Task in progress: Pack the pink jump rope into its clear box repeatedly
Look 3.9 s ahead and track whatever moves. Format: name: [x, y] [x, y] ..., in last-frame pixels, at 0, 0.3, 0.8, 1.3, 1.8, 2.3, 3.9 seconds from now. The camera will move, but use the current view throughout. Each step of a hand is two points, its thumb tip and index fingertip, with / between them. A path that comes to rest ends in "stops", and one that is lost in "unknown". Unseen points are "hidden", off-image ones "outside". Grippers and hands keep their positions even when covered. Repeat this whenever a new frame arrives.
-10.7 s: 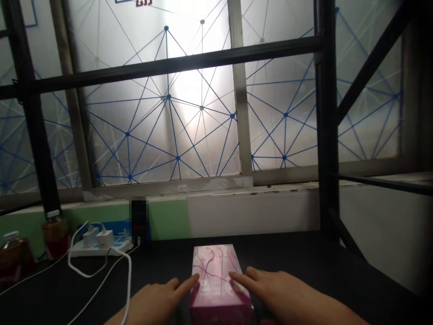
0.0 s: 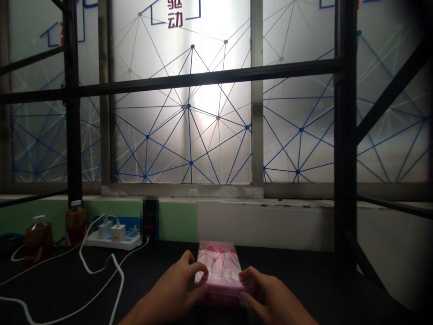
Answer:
left hand: [203, 290]/[209, 280] [202, 298]/[208, 280] [196, 290]/[208, 279] [193, 289]/[206, 282] [191, 291]/[205, 282] [192, 290]/[205, 282] [195, 292]/[208, 302]
right hand: [245, 296]/[239, 286] [245, 299]/[238, 284] [252, 301]/[240, 288] [247, 296]/[242, 299] [247, 307]/[244, 303] [246, 298]/[235, 302] [257, 310]/[238, 309]

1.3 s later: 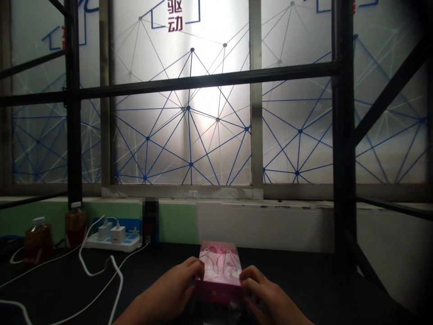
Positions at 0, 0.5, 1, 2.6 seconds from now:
left hand: [193, 291]/[206, 284] [191, 293]/[205, 285] [192, 293]/[205, 285] [195, 294]/[208, 304]
right hand: [248, 298]/[243, 302] [248, 310]/[245, 305] [247, 300]/[236, 304] [257, 312]/[238, 312]

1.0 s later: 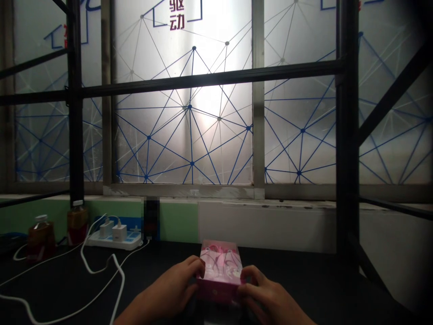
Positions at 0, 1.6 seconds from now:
left hand: [193, 291]/[206, 283] [197, 292]/[209, 302]
right hand: [248, 299]/[237, 303] [258, 311]/[239, 311]

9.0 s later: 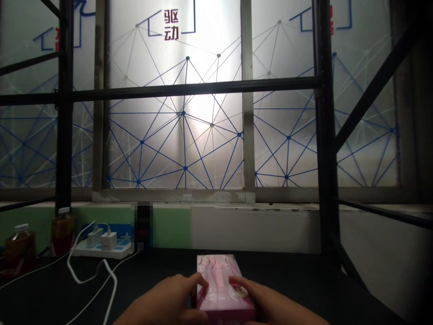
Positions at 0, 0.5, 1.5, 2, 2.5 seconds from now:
clear plastic box: [222, 288] [221, 296] [215, 285] [215, 267] [214, 265]
pink jump rope: [221, 284] [221, 289] [214, 301] [215, 305] [217, 309]
left hand: outside/[207, 292] outside/[206, 287] [202, 314]/[206, 292] [205, 273]/[203, 274] [186, 280]/[188, 272]
right hand: outside/[230, 279] outside/[231, 286] [236, 324]/[216, 311] unknown

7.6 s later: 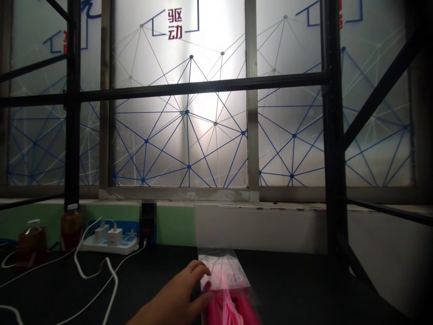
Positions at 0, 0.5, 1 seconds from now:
clear plastic box: [222, 271] [223, 275] [220, 281]
left hand: [208, 298]/[215, 279] [212, 296]/[222, 297] [207, 289]/[213, 287]

